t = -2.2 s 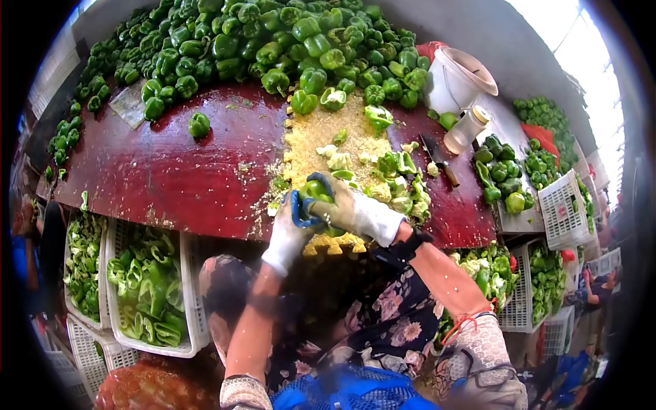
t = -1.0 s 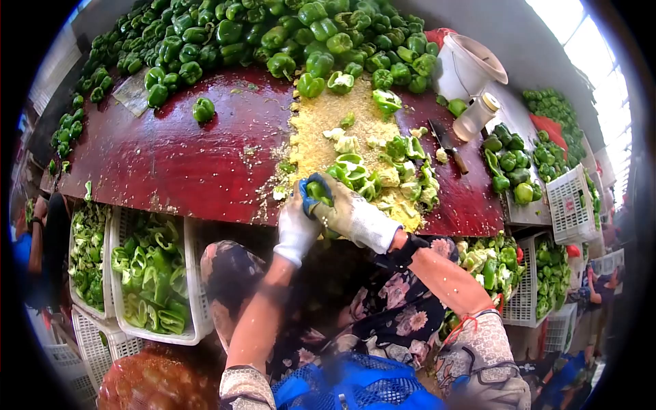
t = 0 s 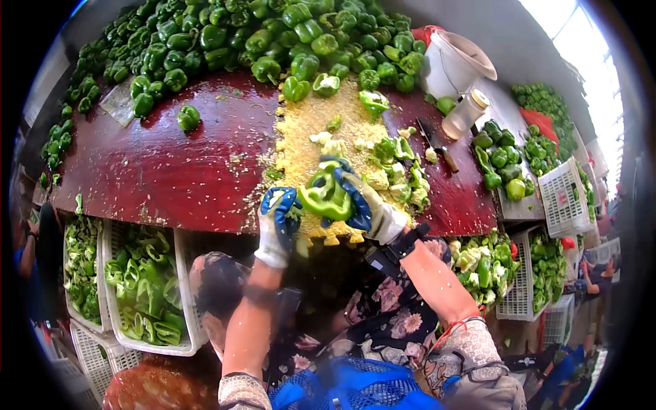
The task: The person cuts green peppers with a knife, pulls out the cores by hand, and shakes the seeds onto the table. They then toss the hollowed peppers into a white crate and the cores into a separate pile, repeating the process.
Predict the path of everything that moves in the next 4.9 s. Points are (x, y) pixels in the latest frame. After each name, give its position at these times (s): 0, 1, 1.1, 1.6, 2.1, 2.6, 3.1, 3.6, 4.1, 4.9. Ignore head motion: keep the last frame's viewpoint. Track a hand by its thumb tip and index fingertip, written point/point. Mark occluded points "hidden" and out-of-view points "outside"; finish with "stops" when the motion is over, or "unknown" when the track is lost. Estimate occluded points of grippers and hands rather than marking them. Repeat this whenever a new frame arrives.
green pepper, split open: hidden (312, 191) (314, 183) (312, 189) (305, 190) (325, 216) (173, 254) (165, 285) stops
hollow green pepper piece: (335, 169) (335, 169) (335, 169) (335, 169) (335, 169) (335, 169) (335, 169) (322, 179) (302, 188) (311, 201)
left hand: (290, 195)/(292, 190) (284, 185)/(290, 175) (291, 187)/(294, 174) (316, 208)/(302, 179) (305, 208)/(281, 179) (308, 196)/(307, 192) (275, 191)/(276, 179) (290, 187)/(282, 173) (297, 188)/(304, 178) (312, 209)/(312, 184)
right hand: (336, 173)/(318, 169) (318, 197)/(298, 174) (320, 183)/(315, 156) (318, 175)/(309, 166) (299, 197)/(301, 177) (321, 191)/(314, 181) (285, 199)/(295, 156) (339, 182)/(325, 164) (311, 188)/(311, 179) (317, 197)/(318, 180)

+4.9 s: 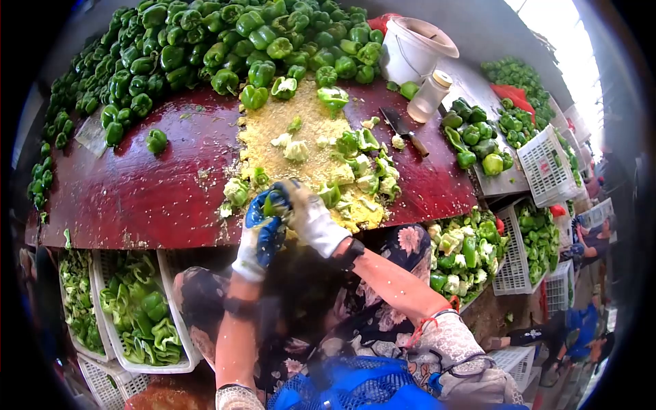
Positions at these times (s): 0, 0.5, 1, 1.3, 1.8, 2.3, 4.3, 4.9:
green pepper half: (329, 195) (308, 183) hidden hidden hidden hidden hidden hidden
light green cut pepper: (332, 99) (332, 99) (332, 99) (332, 99) (332, 99) (332, 99) (262, 191) (281, 184)
left hand: (276, 213)/(274, 188) (266, 208)/(253, 176) (244, 203)/(238, 192) (247, 203)/(244, 194) (236, 199)/(215, 189) (345, 197)/(325, 162) (258, 193)/(251, 178) (279, 192)/(262, 163)
right hand: (279, 200)/(278, 184) (312, 172)/(307, 169) (332, 200)/(317, 181) (345, 156)/(336, 149) (231, 159)/(238, 130) (345, 155)/(343, 139) (289, 169)/(274, 141) (274, 186)/(279, 165)

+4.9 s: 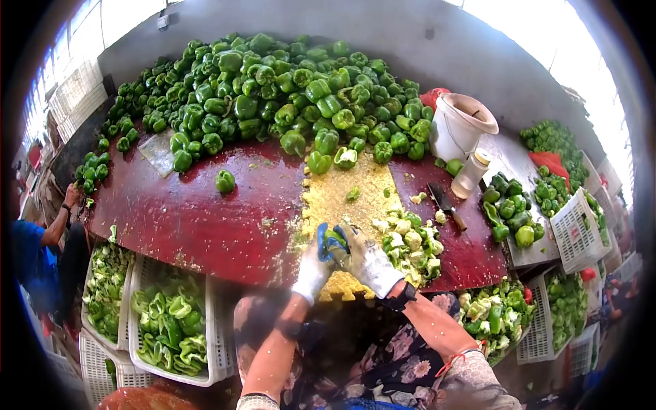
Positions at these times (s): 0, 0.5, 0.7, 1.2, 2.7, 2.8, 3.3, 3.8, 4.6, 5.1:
light green cut pepper: (334, 244) (332, 247) (335, 249) (351, 229) hidden hidden hidden hidden hidden hidden
dark green bell pepper: (224, 181) (224, 181) (224, 181) (224, 181) (282, 220) (289, 236) (318, 236) (319, 247) (259, 206) hidden
left hand: (335, 251)/(324, 224) (334, 252)/(323, 224) (327, 251)/(323, 225) (301, 234)/(301, 223) (268, 236)/(259, 226) (278, 238)/(278, 228) (323, 262)/(305, 221) (325, 267)/(305, 237) (318, 246)/(315, 225) (314, 247)/(303, 224)
right hand: (335, 245)/(341, 229) (334, 252)/(339, 233) (337, 244)/(344, 231) (365, 214)/(367, 210) (285, 237)/(272, 196) (294, 253)/(278, 213) (312, 251)/(315, 216) (305, 248)/(311, 236) (314, 189)/(307, 182) (320, 249)/(319, 235)

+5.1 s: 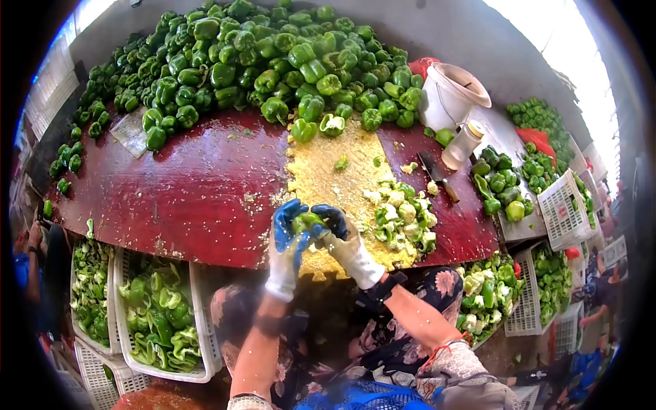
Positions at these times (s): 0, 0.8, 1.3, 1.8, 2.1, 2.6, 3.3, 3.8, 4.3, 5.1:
light green bell pepper: (303, 130) (303, 130) (303, 129) (311, 217) (309, 217) (311, 218) (298, 224) (302, 224) (327, 239) hidden
small green pepper piece: (306, 223) (361, 197) (403, 184) stops
left hand: (307, 226)/(293, 200) (319, 231)/(303, 201) (305, 222)/(303, 210) (286, 214)/(283, 205) (305, 225)/(303, 208) (303, 243)/(282, 204) (300, 236)/(284, 207) (306, 235)/(291, 205) (307, 224)/(307, 213) (282, 224)/(278, 213)
right hand: (314, 228)/(312, 211) (347, 207)/(353, 177) (302, 134)/(316, 110) (323, 218)/(297, 188) (320, 223)/(315, 193) (315, 216)/(305, 202) (306, 218)/(303, 207) (310, 219)/(308, 212) (334, 220)/(321, 219) (304, 136)/(318, 115)

